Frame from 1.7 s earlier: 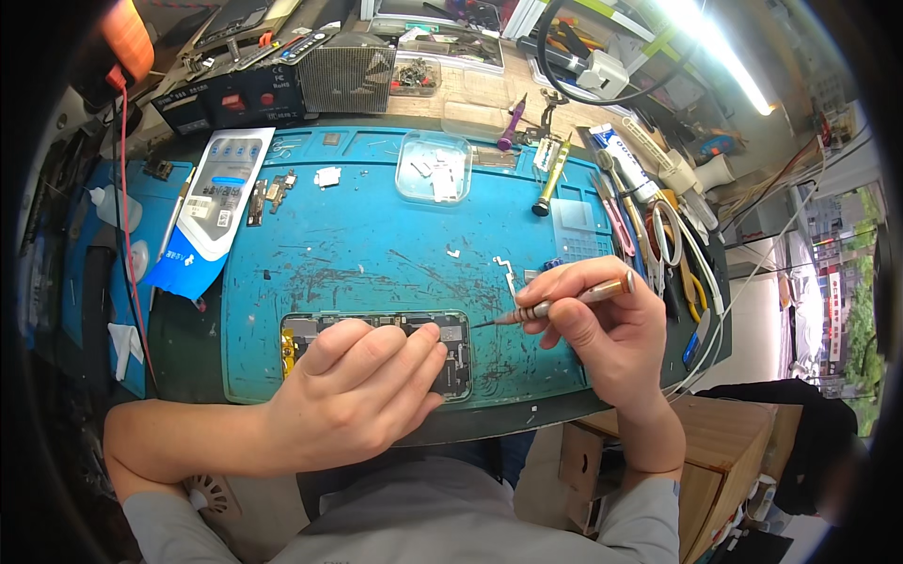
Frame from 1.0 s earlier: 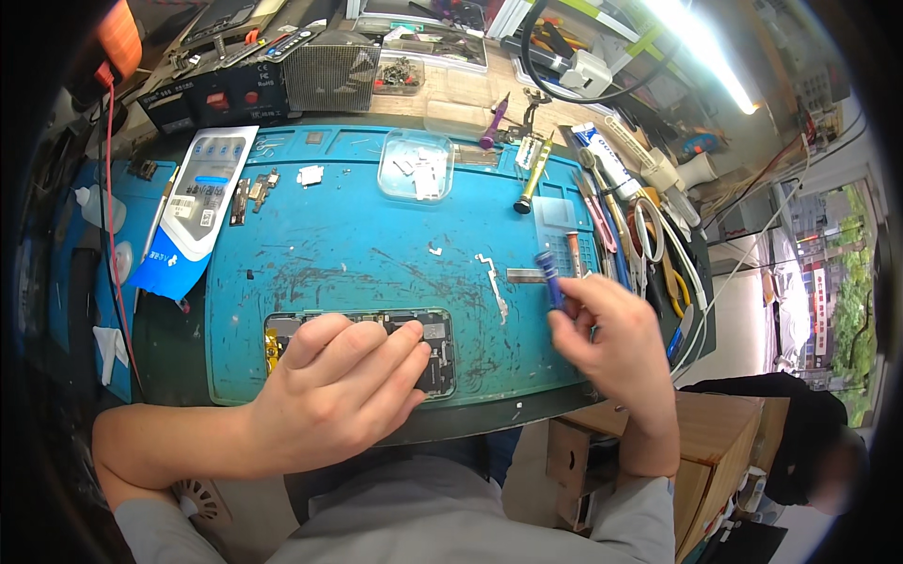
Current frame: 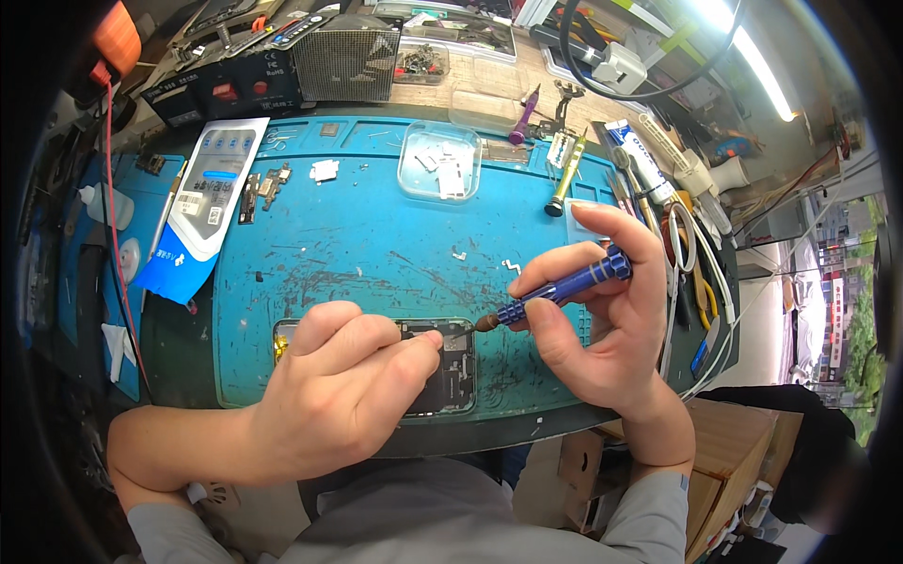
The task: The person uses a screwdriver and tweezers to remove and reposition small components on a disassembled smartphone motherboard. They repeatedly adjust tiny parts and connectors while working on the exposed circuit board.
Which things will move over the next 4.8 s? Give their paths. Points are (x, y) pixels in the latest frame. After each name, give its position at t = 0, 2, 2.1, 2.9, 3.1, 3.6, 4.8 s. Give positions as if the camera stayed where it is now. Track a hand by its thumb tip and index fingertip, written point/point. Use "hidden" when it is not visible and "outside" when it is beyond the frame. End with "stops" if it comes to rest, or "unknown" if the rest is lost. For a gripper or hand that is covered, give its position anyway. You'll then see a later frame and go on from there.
blue screwdriver: (556, 292) (570, 295) (581, 300) (582, 334) stops
metal tweezers: hidden hidden hidden hidden hidden (671, 355) (521, 400)
left hand: (410, 371)/(442, 344) (412, 369)/(443, 343) (412, 369)/(443, 343) (414, 419)/(419, 338) (407, 408)/(417, 336) (411, 409)/(420, 337) (434, 420)/(423, 363)
right hand: (526, 308)/(567, 201) (546, 300)/(585, 194) (559, 299)/(597, 195) (626, 308)/(639, 307) (620, 307)/(632, 307) (676, 336)/(670, 306) (480, 408)/(486, 365)

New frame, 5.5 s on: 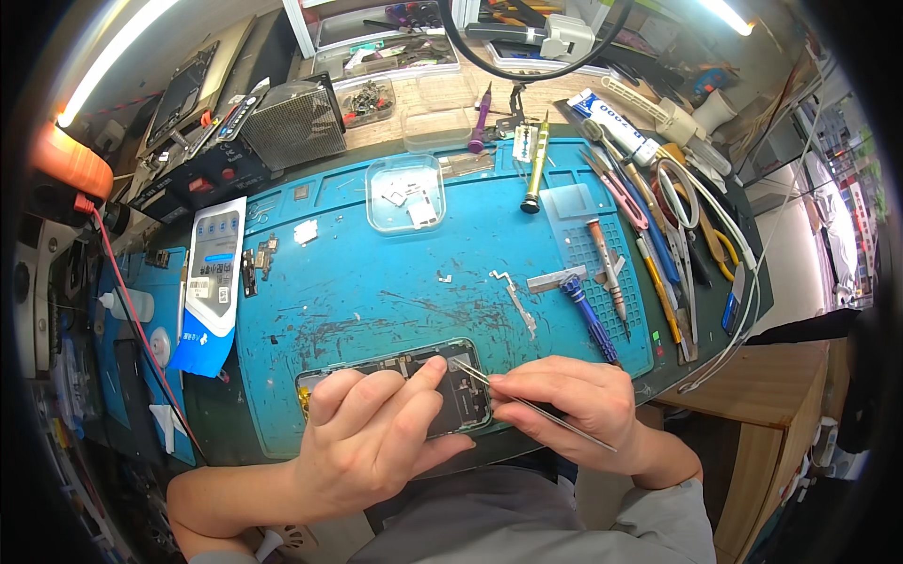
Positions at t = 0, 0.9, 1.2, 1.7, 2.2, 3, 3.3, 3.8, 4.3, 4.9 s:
blue screwdriver: (591, 320) (591, 320) (591, 320) (591, 320) (598, 314) (574, 290) (587, 287) (575, 242) (213, 119) (299, 89)
metal tweezers: hidden (532, 403) (553, 384) (661, 332) (649, 264) hidden hidden hidden hidden hidden
left hand: (461, 435)/(431, 392) (459, 434)/(431, 391) (455, 437)/(431, 391) (449, 434)/(435, 370) (457, 437)/(439, 369) (437, 399)/(445, 365) (442, 402)/(448, 363) (460, 408)/(449, 362) (478, 406)/(462, 368) (455, 411)/(436, 366)

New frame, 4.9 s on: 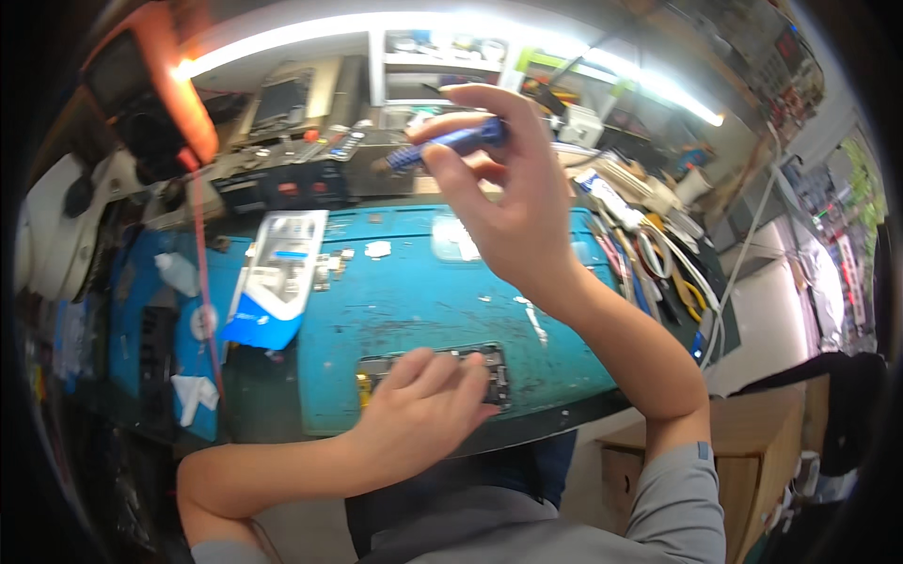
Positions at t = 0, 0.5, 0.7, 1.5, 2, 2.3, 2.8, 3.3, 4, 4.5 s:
blue screwdriver: (440, 145) (573, 313) (572, 308) (555, 331) (556, 334) (557, 336) (559, 339) (559, 341) (559, 305) (549, 299)
left hand: (480, 408)/(473, 366) (474, 413)/(477, 365) (474, 411)/(476, 366) (475, 388)/(480, 361) (476, 385)/(478, 361) (476, 386)/(479, 360) (475, 386)/(478, 363) (474, 391)/(478, 360) (471, 383)/(492, 338) (463, 381)/(493, 337)
right hand: (430, 154)/(448, 92) (566, 311)/(585, 254) (566, 304)/(586, 246) (544, 338)/(572, 255) (543, 343)/(573, 260) unknown

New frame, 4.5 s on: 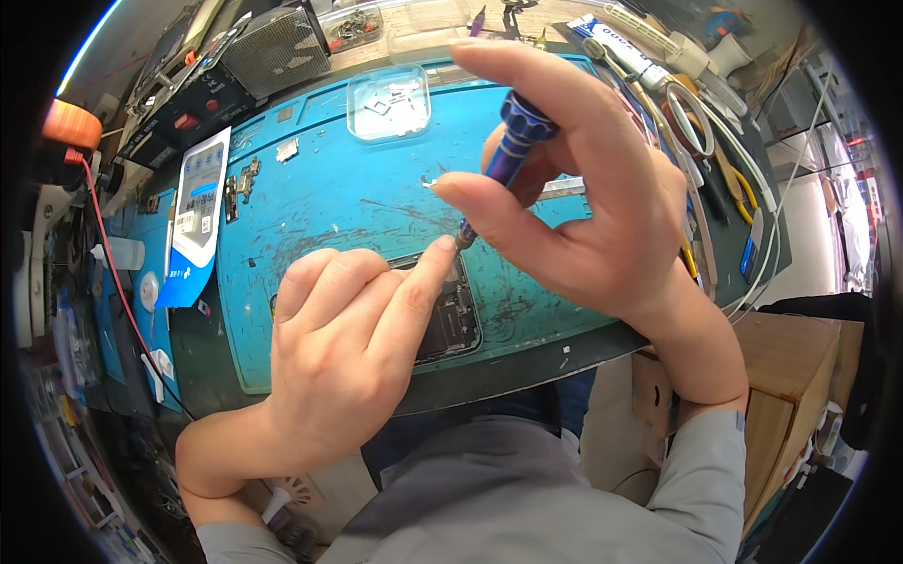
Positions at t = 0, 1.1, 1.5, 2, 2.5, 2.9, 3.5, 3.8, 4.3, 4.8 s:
blue screwdriver: (499, 172) (494, 172) (493, 174) (489, 174) (476, 185) (474, 188) (477, 174) (468, 187) (468, 188) (463, 198)
right hand: (446, 189)/(459, 52) (441, 186)/(450, 67) (448, 187)/(449, 73) (447, 186)/(456, 77) (437, 185)/(441, 79) (420, 186)/(426, 106) (431, 201)/(426, 92) (434, 205)/(417, 97) (432, 215)/(399, 90) (444, 212)/(388, 94)

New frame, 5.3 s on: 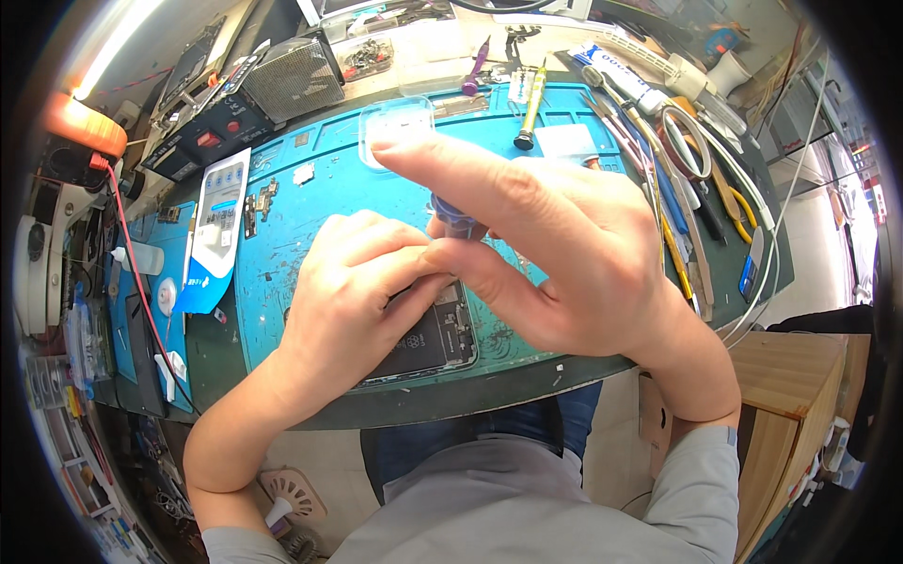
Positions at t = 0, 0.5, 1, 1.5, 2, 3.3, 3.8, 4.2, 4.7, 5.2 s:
blue screwdriver: (456, 228) (450, 243) (454, 245) (462, 272) (464, 282) (470, 293) (471, 277) (468, 279) (470, 264) (474, 241)
left hand: (436, 282)/(442, 261) (437, 288)/(436, 266) (407, 341)/(421, 308) (419, 368)/(429, 303) (418, 367)/(417, 315) (416, 369)/(416, 320) (415, 368)/(418, 319) (414, 368)/(417, 320) (415, 367)/(417, 319) (413, 361)/(428, 298)
right hand: (446, 247)/(386, 152) (447, 257)/(380, 168) (477, 261)/(407, 183) (493, 268)/(412, 203) (493, 269)/(413, 199) (468, 297)/(404, 215) (460, 295)/(408, 201) (475, 280)/(416, 201) (469, 282)/(422, 200) (462, 261)/(427, 165)

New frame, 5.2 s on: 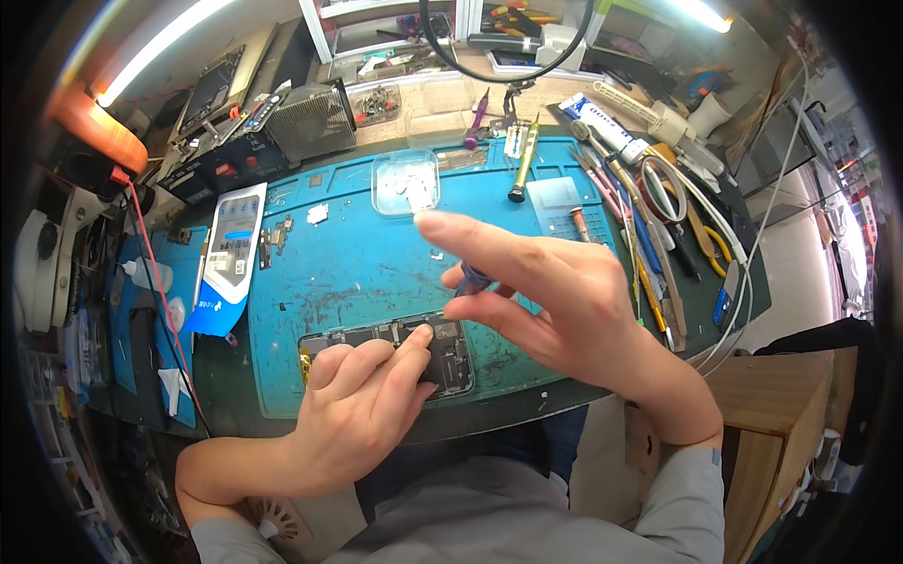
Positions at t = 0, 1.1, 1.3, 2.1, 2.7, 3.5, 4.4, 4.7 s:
blue screwdriver: (471, 283) (559, 269) stops
metal tweezers: hidden hidden hidden hidden hidden (659, 289) (520, 383) (520, 380)
left hand: (412, 389)/(430, 332) (397, 330)/(408, 301) (434, 438)/(458, 423) (234, 292)/(255, 322) (382, 302)/(382, 292) (352, 263)/(351, 254) (371, 299)/(374, 286) (374, 301)/(376, 289)
right hand: (462, 302)/(438, 223) (615, 267)/(615, 251) (629, 262)/(628, 250) (568, 237)/(591, 234) (560, 270)/(558, 233) (652, 235)/(658, 225) (494, 387)/(493, 358) (496, 386)/(490, 359)

